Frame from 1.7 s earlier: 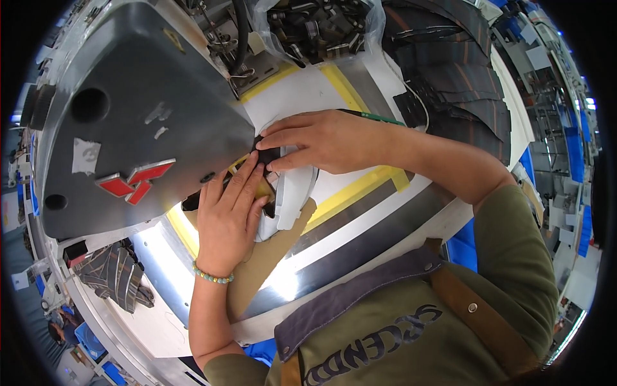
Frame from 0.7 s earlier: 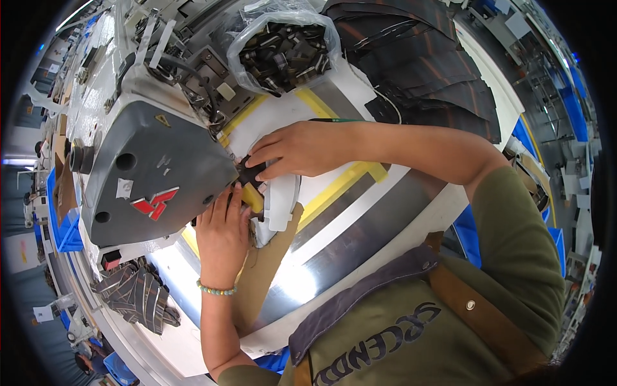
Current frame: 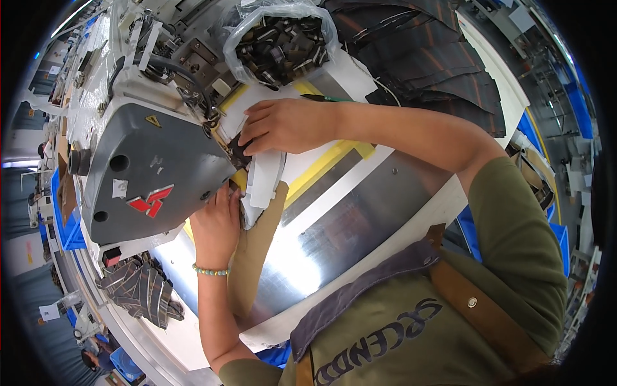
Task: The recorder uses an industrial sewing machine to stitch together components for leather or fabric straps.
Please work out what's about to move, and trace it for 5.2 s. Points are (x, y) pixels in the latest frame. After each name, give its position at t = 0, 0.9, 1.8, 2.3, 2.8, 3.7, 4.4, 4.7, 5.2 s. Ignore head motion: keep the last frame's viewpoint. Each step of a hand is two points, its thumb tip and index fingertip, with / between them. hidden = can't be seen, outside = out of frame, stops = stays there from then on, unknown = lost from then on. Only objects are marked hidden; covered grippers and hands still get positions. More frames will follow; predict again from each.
dark plaid strap assembly with white and tan backing: (251, 174) (265, 197) (268, 195) (265, 195) (264, 191) (271, 197) (272, 198) (270, 195) (276, 200)
left hand: (229, 194)/(224, 175) (246, 217)/(244, 196) (251, 200)/(240, 193) (242, 196)/(234, 192) (222, 201)/(216, 197) (250, 209)/(243, 195) (245, 180)/(241, 191) (243, 189)/(242, 189) (263, 206)/(259, 182)
right hand: (268, 150)/(250, 153) (291, 171)/(257, 174) (295, 175)/(274, 182) (288, 166)/(265, 164) (279, 157)/(270, 151) (290, 176)/(273, 179) (290, 181)/(268, 182) (288, 178)/(267, 180) (289, 177)/(265, 177)

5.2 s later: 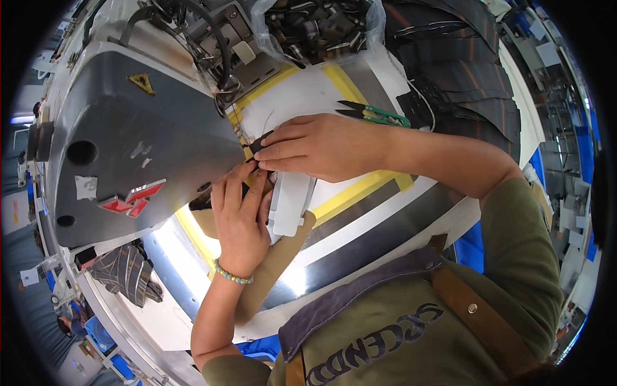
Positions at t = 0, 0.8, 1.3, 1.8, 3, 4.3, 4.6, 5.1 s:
dark plaid strap assembly with white and tan backing: (280, 191) (280, 192) (275, 186) (277, 187) (262, 168) (269, 182) stops
left hand: (263, 195)/(263, 169) (257, 195)/(258, 163) (248, 188)/(228, 158) (251, 200)/(240, 166) (236, 178)/(229, 158) (238, 189)/(235, 158) stops
right hand: (297, 168)/(271, 164) (297, 167)/(274, 163) (299, 163)/(274, 157) (298, 164)/(272, 160) (280, 144)/(259, 140) (291, 153)/(266, 147) (290, 152)/(267, 141) (296, 152)/(271, 141)

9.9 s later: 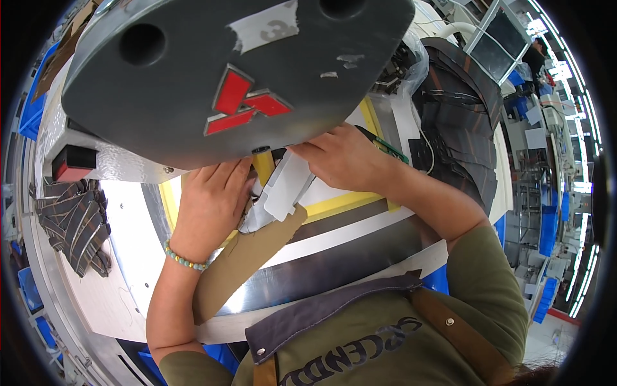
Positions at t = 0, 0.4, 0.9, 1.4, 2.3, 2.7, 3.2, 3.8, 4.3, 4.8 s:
dark plaid strap assembly with white and tan backing: (281, 183) (281, 186) (279, 181) (269, 174) (273, 224) (265, 226) (247, 212) (298, 211) (491, 244) hidden
green thread snips: (386, 146) (386, 146) (386, 146) (386, 146) (352, 131) (282, 185) (286, 166) (379, 139) stops
left hand: (247, 182)/(248, 155) (247, 183)/(249, 156) (247, 181)/(247, 154) (229, 167)/(210, 160) (242, 231)/(233, 221) (232, 230)/(224, 219) (213, 217)/(205, 207) (265, 211)/(256, 199) (274, 241)/(280, 207) (273, 273)/(285, 238)
right hand: (309, 160)/(291, 142) (309, 161)/(291, 143) (308, 156)/(289, 140) (305, 150)/(292, 131) (362, 156)/(346, 130) (290, 189)/(284, 183) (294, 176)/(297, 162) (331, 204)/(323, 163) (521, 228)/(514, 205) (512, 231)/(510, 213)

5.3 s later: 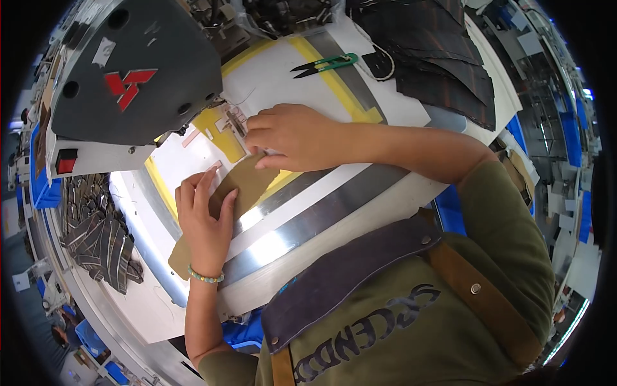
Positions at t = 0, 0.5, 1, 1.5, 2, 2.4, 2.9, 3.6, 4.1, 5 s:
stack of tan strips: (231, 201) (241, 205) (248, 203) (248, 201) (248, 207) (250, 204) (247, 209) stops
tan strip with angled end: (231, 201) (244, 204) (249, 200) (248, 198) (248, 201) (250, 197) (178, 221) (194, 175) stops
left hand: (226, 194)/(218, 171) (244, 193)/(241, 173) (244, 191)/(243, 172) (241, 191)/(241, 169) (243, 187)/(241, 180) (244, 183)/(242, 176) (152, 219)/(153, 213) (198, 145)/(200, 147) (200, 145)/(194, 139) (195, 146)/(190, 141)
right hand: (265, 166)/(261, 153) (279, 167)/(274, 162) (274, 167)/(268, 162) (272, 163)/(276, 159) (274, 176)/(275, 172) (274, 172)/(276, 169) (277, 155)/(263, 139) (262, 87)/(257, 82) (264, 104)/(262, 101) (264, 106)/(262, 103)

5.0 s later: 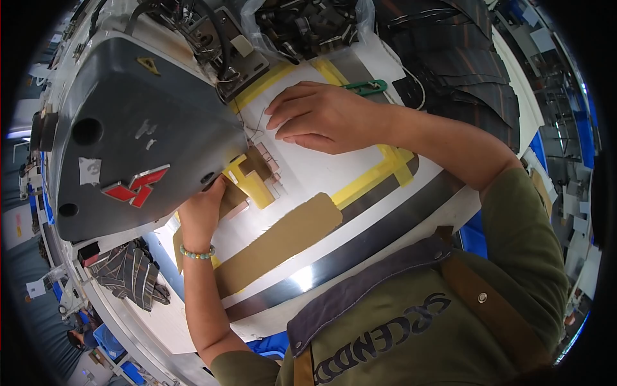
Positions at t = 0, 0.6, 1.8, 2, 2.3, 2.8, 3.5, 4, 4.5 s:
tan strip with angled end: (222, 203) (222, 203) (207, 205) stops
dark plaid strap piece: hidden hidden (131, 265) (132, 263) (132, 255) (286, 274) (271, 250) (275, 234) (202, 210)
left hand: (217, 175)/(211, 170) (220, 179)/(211, 175) (132, 272)/(121, 263) (131, 272)/(125, 270) (126, 274)/(122, 274) (269, 270)/(258, 267) (255, 246)/(250, 251) (247, 234)/(245, 243) (186, 211)/(185, 212)
right hand: (291, 142)/(288, 138) (298, 185)/(270, 174) (310, 173)/(279, 159) (310, 170)/(279, 157) (303, 161)/(271, 151) (322, 267)/(298, 258) (286, 260)/(274, 234) (264, 233)/(275, 210) (286, 171)/(276, 163)

